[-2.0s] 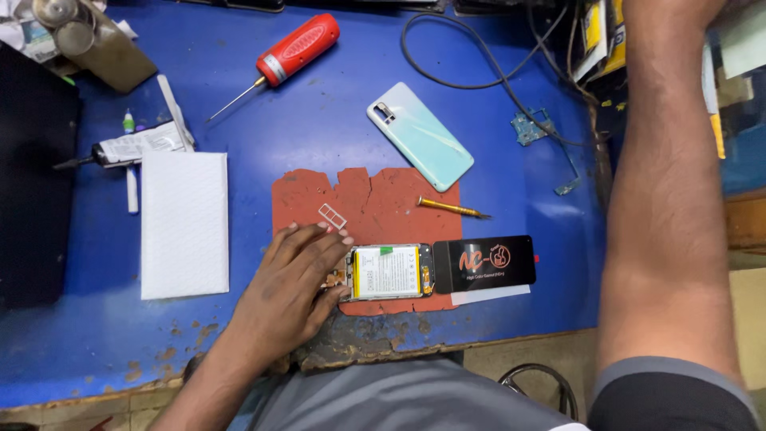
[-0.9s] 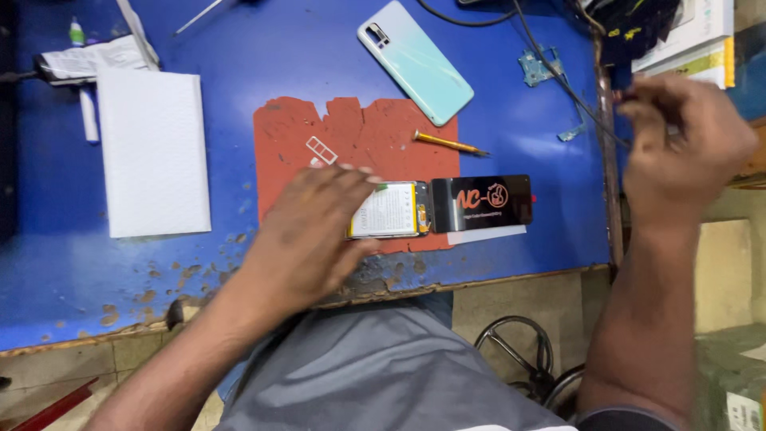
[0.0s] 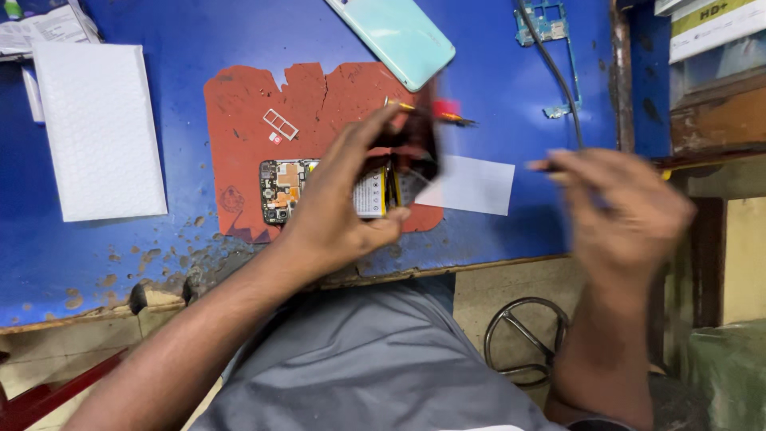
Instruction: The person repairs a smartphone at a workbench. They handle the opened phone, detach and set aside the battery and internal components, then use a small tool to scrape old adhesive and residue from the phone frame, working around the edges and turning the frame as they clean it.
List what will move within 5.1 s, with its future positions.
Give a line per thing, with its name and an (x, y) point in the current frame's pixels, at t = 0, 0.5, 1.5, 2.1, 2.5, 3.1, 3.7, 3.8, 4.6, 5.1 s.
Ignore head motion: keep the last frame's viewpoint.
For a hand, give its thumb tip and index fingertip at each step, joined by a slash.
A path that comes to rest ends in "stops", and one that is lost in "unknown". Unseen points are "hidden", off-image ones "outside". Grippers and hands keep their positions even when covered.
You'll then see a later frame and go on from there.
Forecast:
opened smartphone frame: (305, 192) (309, 186) (330, 151) (339, 180) (339, 180) (269, 193) (259, 184) (271, 182) (309, 170) (332, 170)
black display panel with NC logo: (419, 138) (369, 157) (414, 150) (483, 182) (474, 182) stops
left hand: (404, 215)/(395, 102) (395, 213)/(389, 120) (413, 204)/(422, 84) (433, 223)/(447, 123) (296, 232)/(276, 140) (281, 232)/(256, 148) (279, 236)/(262, 166) (281, 237)/(274, 186) (289, 226)/(292, 196) (295, 222)/(299, 196)
right hand: (552, 166)/(557, 154) (440, 195)/(434, 174) (465, 168)/(464, 139) (624, 165)/(578, 145) (595, 162)/(589, 147) (352, 234)/(334, 167) (342, 257)/(337, 240) (339, 272)/(337, 264) (352, 263)/(352, 250) (357, 263)/(358, 244)

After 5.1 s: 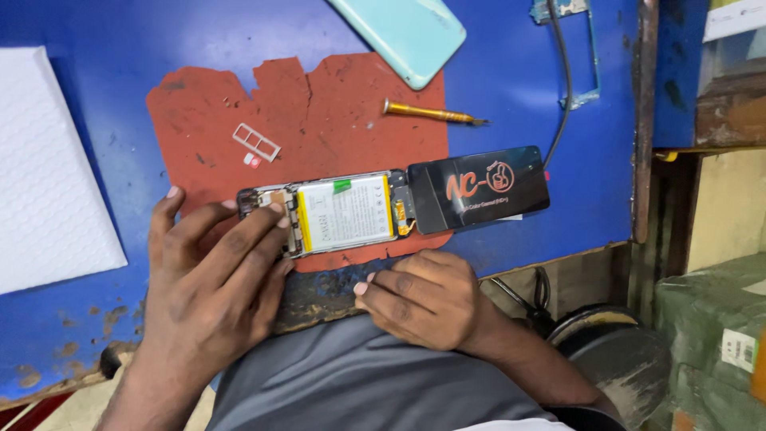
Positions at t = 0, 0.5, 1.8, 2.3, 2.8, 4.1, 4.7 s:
opened smartphone frame: (326, 215) (335, 206) (291, 243) (297, 231) (292, 250) (314, 263) (295, 266)
left hand: (282, 257)/(284, 229) (296, 255)/(295, 219) (288, 265)/(283, 226) (290, 263)/(283, 222) (286, 267)/(281, 228) (291, 272)/(291, 242) (287, 286)/(293, 253)
right hand: (359, 298)/(362, 286) (369, 297)/(374, 281) outside unknown

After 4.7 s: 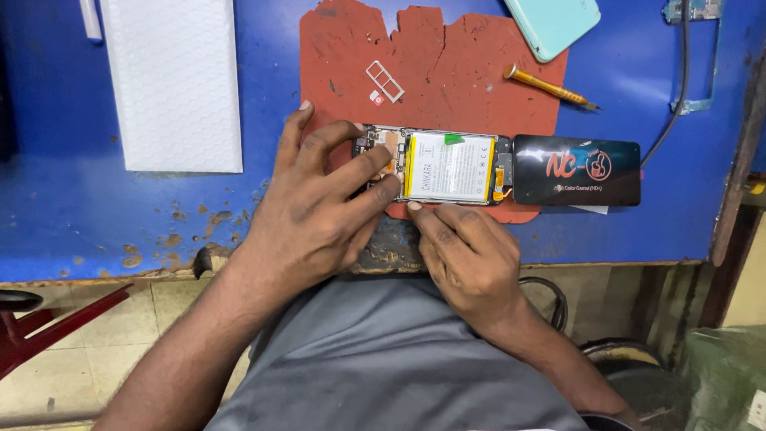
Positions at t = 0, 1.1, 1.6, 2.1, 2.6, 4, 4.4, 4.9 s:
opened smartphone frame: (436, 165) (428, 166) (435, 167) (431, 172) (424, 178) (430, 174) (435, 175) (415, 163)
white battery with yellow edges: (449, 166) (449, 166) (449, 166) (449, 166) (444, 180) (448, 170) (481, 53) (481, 47)
left hand: (377, 214)/(394, 180) (373, 206)/(391, 182) (377, 208)/(392, 180) (381, 206)/(384, 171) (383, 206)/(384, 160) (389, 205)/(385, 132) stops
right hand: (428, 228)/(417, 202) (422, 229)/(420, 204) (433, 238)/(427, 226) (475, 170)/(477, 157) (431, 154)/(400, 146) (476, 155)/(487, 137) (503, 16)/outside (421, 200)/(430, 186)

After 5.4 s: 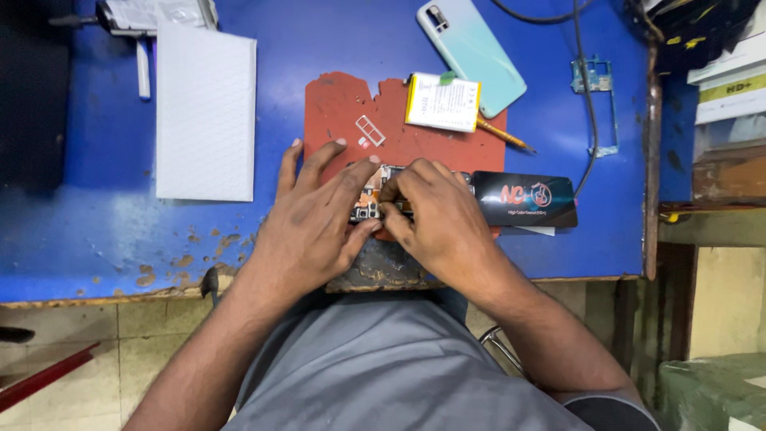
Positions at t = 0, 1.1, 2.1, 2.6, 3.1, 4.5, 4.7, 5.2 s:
opened smartphone frame: (393, 189) (407, 195) (411, 198) (409, 199) (411, 194) (396, 223) (400, 227) (401, 234)
black display panel with NC logo: (524, 199) (524, 199) (533, 185) (499, 45) (509, 68) stops
phone motherboard with copper shields: (367, 198) (367, 198) (367, 198) (367, 198) (367, 198) (372, 213) (372, 196) (399, 182)
black charging cable: (592, 117) (592, 117) (592, 117) (592, 117) (591, 119) (612, 119) stops
left hand: (372, 225)/(372, 162) (374, 226)/(369, 164) (377, 225)/(371, 163) (370, 230)/(366, 160) (371, 229)/(372, 160) (381, 252)/(352, 167) (386, 235)/(334, 134) (351, 140)/(394, 126)
right hand: (386, 211)/(396, 196) (425, 214)/(442, 193) (526, 220)/(543, 147) (482, 75)/(496, 26) (487, 205)/(491, 186) (407, 216)/(406, 201) (398, 211)/(401, 193) (417, 211)/(425, 198)

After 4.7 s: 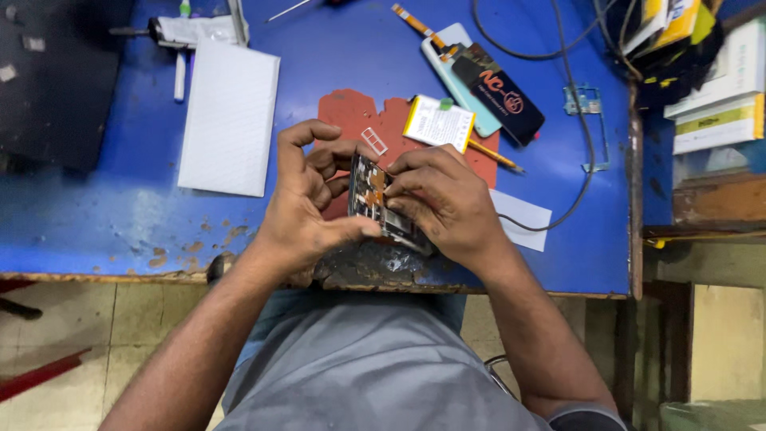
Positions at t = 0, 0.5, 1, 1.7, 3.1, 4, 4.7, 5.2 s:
opened smartphone frame: (393, 218) (394, 228) (391, 230) (394, 229) (410, 224) (405, 237) (397, 241) (392, 240)
phone motherboard with copper shields: (369, 188) (394, 179) (401, 188) (401, 185) (411, 221) (393, 203) stops
left hand: (379, 225)/(339, 130) (353, 137)/(393, 130) (376, 150)/(415, 152) (355, 141)/(412, 153) (412, 228)/(439, 192) (416, 220)/(413, 168) (409, 218)/(409, 166) (406, 219)/(409, 168)
right hand: (392, 207)/(395, 189) (410, 208)/(417, 194) (412, 216)/(423, 204) (413, 217)/(414, 202) (439, 216)/(451, 205) (425, 207)/(442, 183) (421, 201)/(437, 196) (423, 206)/(438, 193)

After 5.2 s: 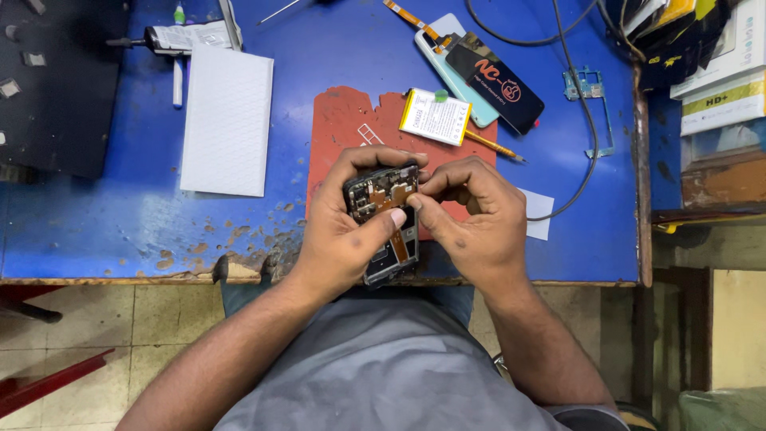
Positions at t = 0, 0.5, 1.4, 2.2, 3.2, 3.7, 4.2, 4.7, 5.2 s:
opened smartphone frame: (385, 232) (392, 208) (376, 229) (378, 239) (327, 220) (318, 209) (348, 194) (365, 201) (366, 205)
phone motherboard with copper shields: (382, 194) (388, 204) (370, 185) (375, 199) (429, 93) (408, 97) stops
left hand: (398, 212)/(399, 161) (398, 218)/(409, 171) (392, 210)/(384, 151) (392, 227)/(387, 144) (251, 147)/(315, 131) (232, 137)/(304, 121) (259, 142)/(327, 119) (266, 158)/(335, 136) (269, 159)/(336, 139)
right hand: (416, 198)/(430, 185) (418, 200)/(432, 190) (435, 220)/(444, 212) (397, 212)/(395, 173) (450, 85)/(454, 72) (443, 102)/(454, 86) (357, 263)/(378, 206) (378, 262)/(395, 217) (378, 264)/(394, 220)

